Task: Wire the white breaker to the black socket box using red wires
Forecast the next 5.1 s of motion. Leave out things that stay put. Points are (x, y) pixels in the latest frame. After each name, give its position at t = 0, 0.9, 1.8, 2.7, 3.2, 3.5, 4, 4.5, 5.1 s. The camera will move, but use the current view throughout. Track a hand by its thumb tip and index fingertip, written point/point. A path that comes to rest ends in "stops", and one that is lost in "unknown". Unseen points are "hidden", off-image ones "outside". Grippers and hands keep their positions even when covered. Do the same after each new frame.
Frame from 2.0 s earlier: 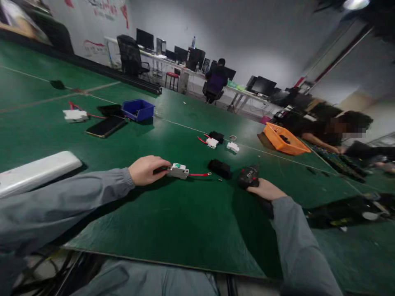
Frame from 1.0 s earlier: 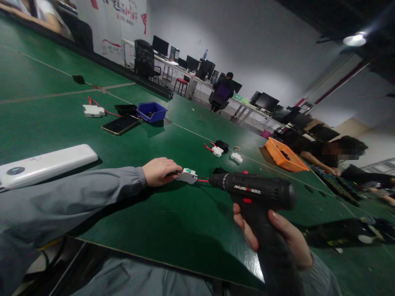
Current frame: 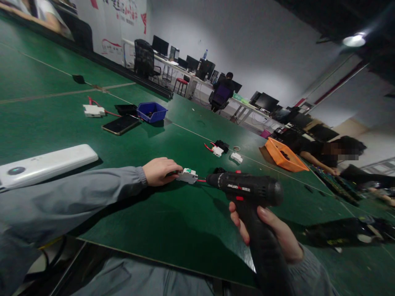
black cordless drill: (253, 212) (264, 191) (274, 195) stops
black socket box: (219, 170) (219, 170) (219, 170) (222, 177) (227, 181) (224, 185) (221, 189) (215, 191) (214, 191)
left hand: (178, 176)/(182, 172) (190, 179)/(197, 169) (199, 184)/(200, 182) stops
right hand: (255, 205)/(231, 207) (253, 191)/(260, 194) (231, 187)/(230, 183) (230, 191)/(231, 185) (241, 183)/(240, 183) (243, 182)/(240, 194) (239, 184)/(238, 197) (232, 188)/(236, 204) (238, 191)/(237, 189)

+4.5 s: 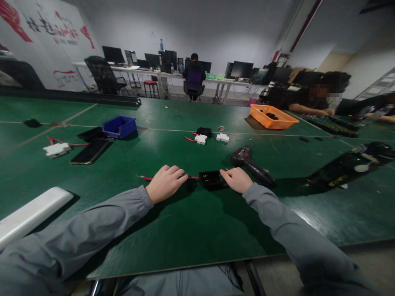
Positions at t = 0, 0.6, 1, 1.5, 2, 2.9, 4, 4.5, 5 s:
right hand: (220, 170)/(230, 184) (230, 171)/(229, 169) (228, 172)/(228, 172) (227, 171)/(229, 171) (227, 170)/(229, 171) (220, 170)/(220, 169) (205, 175)/(208, 175) stops

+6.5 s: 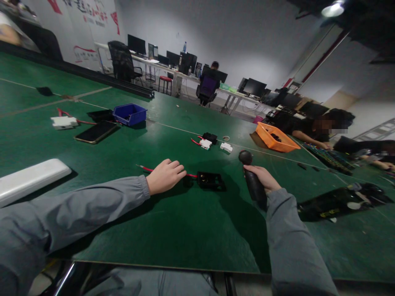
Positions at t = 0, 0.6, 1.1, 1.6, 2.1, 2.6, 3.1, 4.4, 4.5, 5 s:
black cordless drill: (252, 178) (257, 189) (245, 187) stops
right hand: (243, 166)/(243, 171) (259, 174)/(237, 184) (246, 173)/(230, 184) (245, 174)/(231, 187) (243, 173)/(231, 186) (243, 173)/(231, 187) (243, 174)/(229, 186) (241, 173)/(229, 186) stops

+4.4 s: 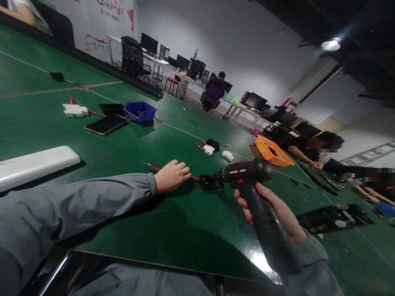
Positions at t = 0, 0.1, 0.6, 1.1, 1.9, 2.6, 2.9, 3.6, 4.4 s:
black cordless drill: (253, 193) (253, 193) (253, 193) (253, 193) (255, 197) (248, 181) (249, 183) (250, 191) (250, 191)
right hand: (251, 182)/(237, 193) (251, 183)/(237, 193) (250, 182)/(237, 193) (250, 182)/(237, 193) (252, 186)/(236, 195) (241, 179)/(245, 182) (241, 187)/(248, 190) (220, 186)/(223, 180) (222, 188)/(223, 190)

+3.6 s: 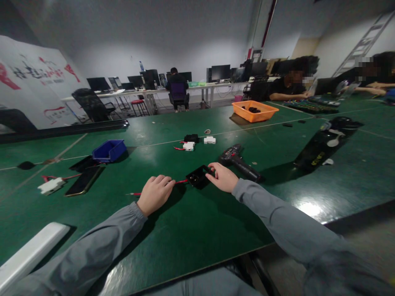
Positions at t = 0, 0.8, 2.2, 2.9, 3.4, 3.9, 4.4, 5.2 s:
left hand: (173, 186)/(175, 183) (172, 186)/(174, 184) (187, 224)/(177, 227) stops
right hand: (207, 175)/(208, 168) (208, 176)/(211, 177) (194, 213)/(207, 213) stops

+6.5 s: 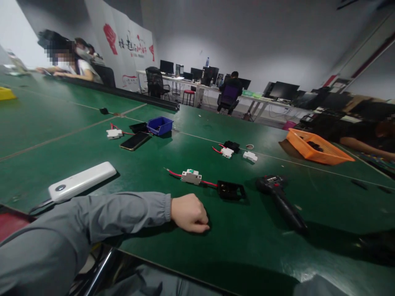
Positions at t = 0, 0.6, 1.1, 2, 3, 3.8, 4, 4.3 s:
white breaker with red wires: (191, 177) (191, 177) (191, 177) (191, 177) (191, 171) (164, 171) (158, 172) (158, 174)
black socket box: (231, 191) (231, 191) (231, 191) (231, 191) (231, 184) (192, 154) (184, 152) (184, 152)
left hand: (207, 228)/(196, 224) (207, 228)/(195, 224) (207, 228)/(196, 224) (224, 197)/(225, 188) (220, 192)/(221, 184) (186, 158)/(181, 155) (179, 155)/(174, 152) (179, 156)/(181, 146)

